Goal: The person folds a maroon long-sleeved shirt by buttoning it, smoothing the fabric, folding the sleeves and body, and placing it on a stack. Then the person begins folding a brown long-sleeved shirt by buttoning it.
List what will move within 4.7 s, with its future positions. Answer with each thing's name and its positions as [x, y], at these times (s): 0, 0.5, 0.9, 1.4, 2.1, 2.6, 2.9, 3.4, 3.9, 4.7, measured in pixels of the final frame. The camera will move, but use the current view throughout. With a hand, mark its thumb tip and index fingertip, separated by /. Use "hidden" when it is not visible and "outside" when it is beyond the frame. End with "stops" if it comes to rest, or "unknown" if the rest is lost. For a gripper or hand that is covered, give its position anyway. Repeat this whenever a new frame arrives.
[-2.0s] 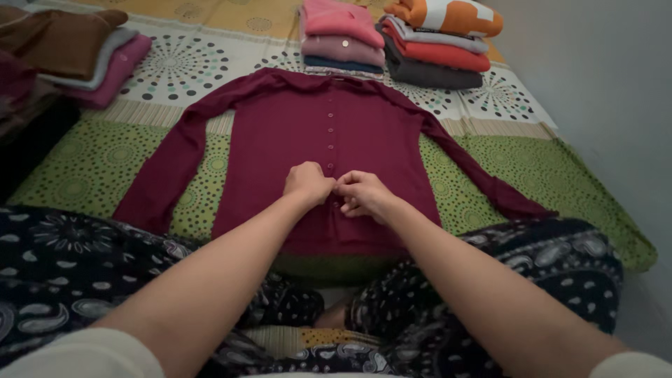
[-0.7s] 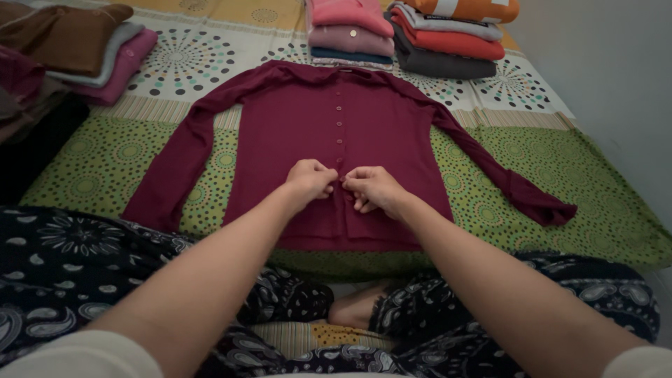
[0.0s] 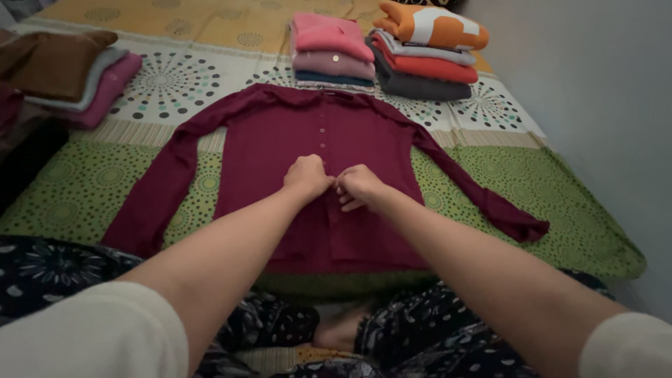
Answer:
left hand: [336, 180]/[321, 173] [321, 180]/[318, 187] [325, 179]/[321, 180] [309, 172]/[311, 176] [327, 167]/[315, 163] [326, 167]/[324, 174] [327, 166]/[323, 171] [321, 166]/[314, 163] [308, 162]/[297, 171] [263, 162]/[254, 157]
right hand: [343, 180]/[334, 187] [323, 191]/[334, 191] [330, 188]/[329, 191] [342, 177]/[346, 184] [332, 169]/[335, 174] [328, 176]/[329, 179] [329, 173]/[328, 176] [332, 168]/[333, 177] [356, 166]/[358, 165] [409, 162]/[410, 157]

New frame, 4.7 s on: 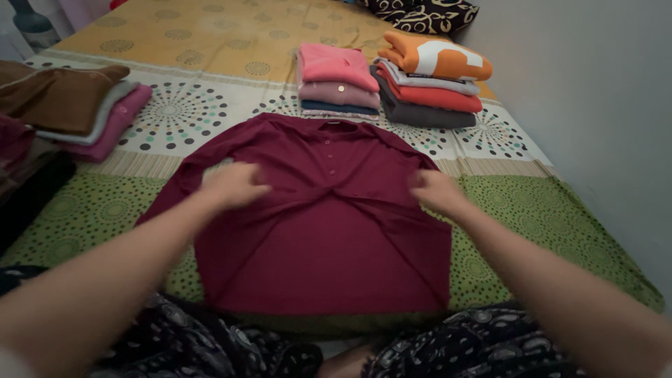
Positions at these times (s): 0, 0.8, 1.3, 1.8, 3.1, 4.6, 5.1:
maroon long-sleeved button shirt: [330, 204] [333, 206] [329, 208] [334, 208] [332, 232] [333, 244] [332, 244]
left hand: [267, 191]/[258, 185] [333, 190]/[326, 189] [332, 191]/[329, 192] [306, 176]/[294, 179] [208, 285]/[211, 273] [338, 219]/[333, 221] [336, 220]/[333, 223]
right hand: [415, 192]/[416, 186] [336, 196]/[340, 196] [337, 196]/[334, 197] [371, 187]/[384, 189] [471, 295]/[456, 289] [342, 228]/[342, 228] [342, 233]/[345, 231]

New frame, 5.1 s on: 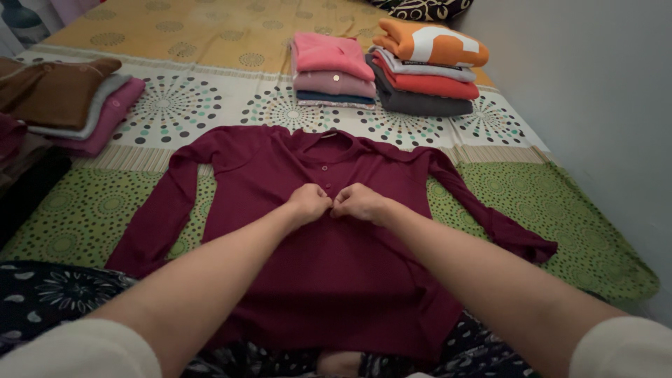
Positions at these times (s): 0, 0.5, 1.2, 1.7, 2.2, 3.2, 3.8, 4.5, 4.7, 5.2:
left hand: [327, 202]/[325, 205] [298, 181]/[288, 183] [338, 194]/[325, 185] [323, 194]/[315, 189] [325, 194]/[323, 196] [322, 172]/[312, 171] [323, 186]/[310, 176] [324, 180]/[321, 182] [322, 180]/[319, 182] [278, 92]/[279, 92]
right hand: [333, 214]/[337, 213] [367, 201]/[362, 200] [336, 179]/[333, 181] [333, 194]/[330, 193] [330, 204]/[332, 201] [375, 170]/[374, 167] [329, 188]/[330, 190] [330, 184]/[326, 191] [329, 183]/[330, 192] [370, 102]/[367, 106]

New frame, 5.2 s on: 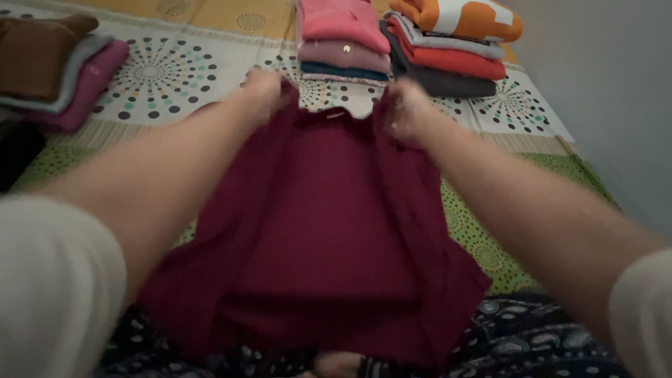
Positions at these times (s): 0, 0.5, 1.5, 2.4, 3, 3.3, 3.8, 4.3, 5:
maroon long-sleeved button shirt: [328, 210] [328, 192] [335, 220] [334, 216] stops
left hand: [286, 71]/[287, 71] [292, 111]/[289, 108] [324, 271]/[317, 263] [344, 243]/[340, 243] [337, 237]/[339, 239] [341, 248]/[341, 243] [346, 256]/[348, 243] [342, 254]/[346, 247] [340, 218]/[340, 217]
right hand: [386, 85]/[383, 89] [383, 136]/[381, 136] [365, 297]/[357, 285] [353, 245]/[354, 250] [352, 245]/[353, 248] [353, 245]/[353, 248] [354, 247]/[351, 249] [352, 248]/[354, 249] [353, 219]/[353, 223]

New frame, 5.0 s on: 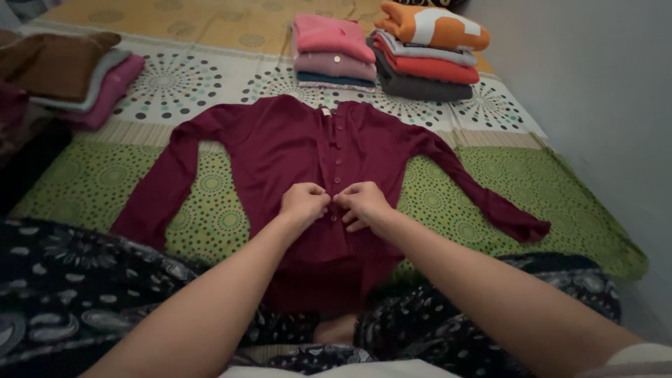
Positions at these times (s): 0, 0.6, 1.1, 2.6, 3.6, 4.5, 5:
left hand: [326, 199]/[326, 198] [333, 206]/[329, 202] [334, 205]/[328, 199] [339, 204]/[341, 198] [334, 189]/[333, 187] [329, 186]/[325, 183] [328, 186]/[329, 184]
right hand: [337, 197]/[338, 202] [339, 198]/[341, 205] [339, 198]/[342, 206] [349, 200]/[347, 202] [336, 204]/[336, 210] [336, 184]/[340, 188] [338, 185]/[343, 186]

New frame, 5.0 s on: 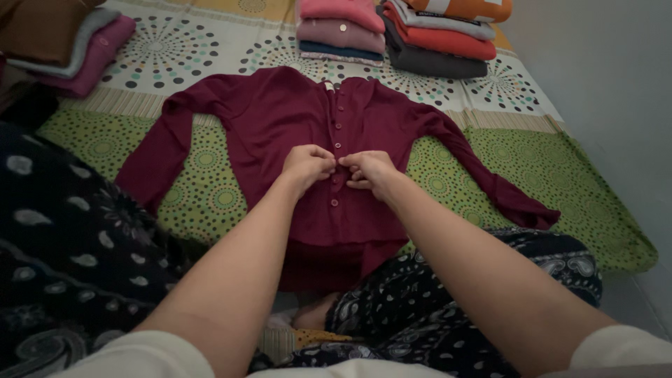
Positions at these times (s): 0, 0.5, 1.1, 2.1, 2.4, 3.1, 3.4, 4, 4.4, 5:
left hand: [330, 162]/[332, 160] [336, 168]/[335, 161] [339, 165]/[337, 161] [332, 146]/[331, 144] [332, 146]/[328, 146] [331, 148]/[331, 144] [334, 152]/[334, 144] [331, 152]/[334, 147] [338, 135]/[328, 130] [334, 145]/[318, 135]
right hand: [342, 162]/[346, 162] [343, 158]/[345, 165] [345, 161]/[348, 165] [343, 144]/[343, 145] [342, 142]/[346, 146] [341, 144]/[342, 148] [340, 148]/[341, 151] [342, 147]/[341, 152] [332, 155]/[333, 162] [335, 141]/[334, 141]

